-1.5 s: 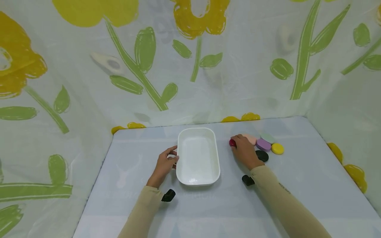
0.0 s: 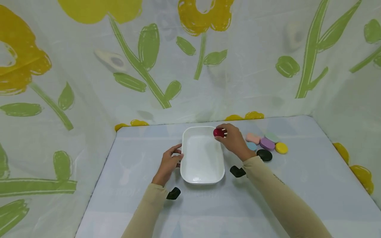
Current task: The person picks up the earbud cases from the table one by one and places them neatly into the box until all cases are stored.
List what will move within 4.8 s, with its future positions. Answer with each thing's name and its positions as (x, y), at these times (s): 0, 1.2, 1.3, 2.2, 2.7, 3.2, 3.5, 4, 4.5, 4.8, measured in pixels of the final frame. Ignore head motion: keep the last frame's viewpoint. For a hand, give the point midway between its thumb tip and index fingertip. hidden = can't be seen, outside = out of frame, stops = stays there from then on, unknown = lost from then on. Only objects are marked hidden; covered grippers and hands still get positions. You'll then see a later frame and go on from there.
red round earbud case: (218, 133) (198, 137) (196, 139) (195, 143) stops
right hand: (215, 134) (195, 138) (195, 138) (229, 138) (249, 144) (247, 147) stops

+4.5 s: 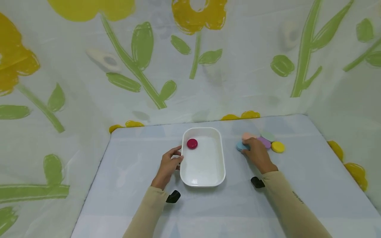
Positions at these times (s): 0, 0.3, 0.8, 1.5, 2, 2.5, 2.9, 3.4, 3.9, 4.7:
light blue oval earbud case: (243, 146) (243, 147) (242, 147) (227, 138) (212, 135) (206, 138) stops
right hand: (242, 147) (243, 147) (242, 147) (227, 138) (211, 136) (205, 139) (206, 138) (228, 137) (257, 149) (257, 158)

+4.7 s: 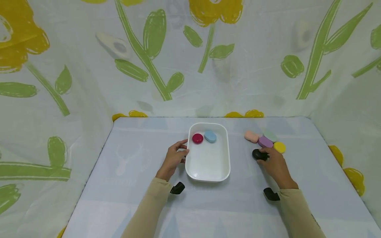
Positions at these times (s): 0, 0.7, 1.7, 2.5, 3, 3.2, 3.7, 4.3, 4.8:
black oval earbud case: (260, 155) (257, 153) (220, 140) (202, 146) (200, 151) stops
right hand: (259, 157) (255, 155) (218, 142) (199, 150) (203, 145) (213, 140) (246, 139) (275, 146) (277, 148)

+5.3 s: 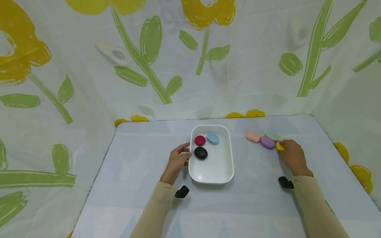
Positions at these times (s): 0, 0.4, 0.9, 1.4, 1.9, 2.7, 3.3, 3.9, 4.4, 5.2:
yellow round earbud case: (280, 146) (280, 147) (280, 150) (273, 153) (245, 142) (218, 141) (214, 145) (216, 149) stops
right hand: (280, 147) (280, 149) (280, 152) (271, 154) (242, 143) (214, 143) (211, 147) (218, 142) (254, 139) (267, 143)

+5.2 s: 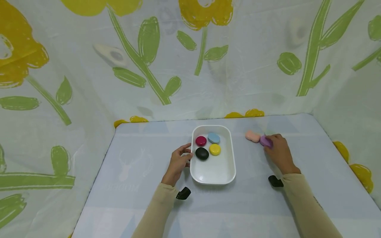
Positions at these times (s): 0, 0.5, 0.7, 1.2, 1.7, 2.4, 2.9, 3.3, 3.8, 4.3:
purple earbud case: (266, 141) (266, 142) (265, 142) (264, 146) (251, 147) (219, 153) (209, 163) (209, 167) stops
right hand: (266, 143) (265, 143) (265, 144) (263, 148) (249, 148) (217, 155) (206, 165) (207, 162) (244, 138) (253, 137)

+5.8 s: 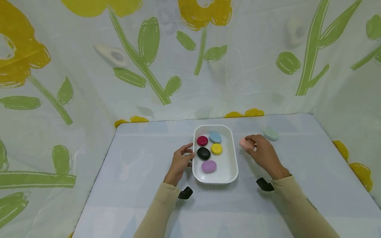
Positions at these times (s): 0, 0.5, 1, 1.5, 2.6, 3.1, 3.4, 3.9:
pink earbud case: (246, 143) (230, 144) (221, 151) (219, 158) (222, 160) stops
right hand: (245, 145) (228, 146) (220, 153) (218, 160) (264, 135) (269, 135) stops

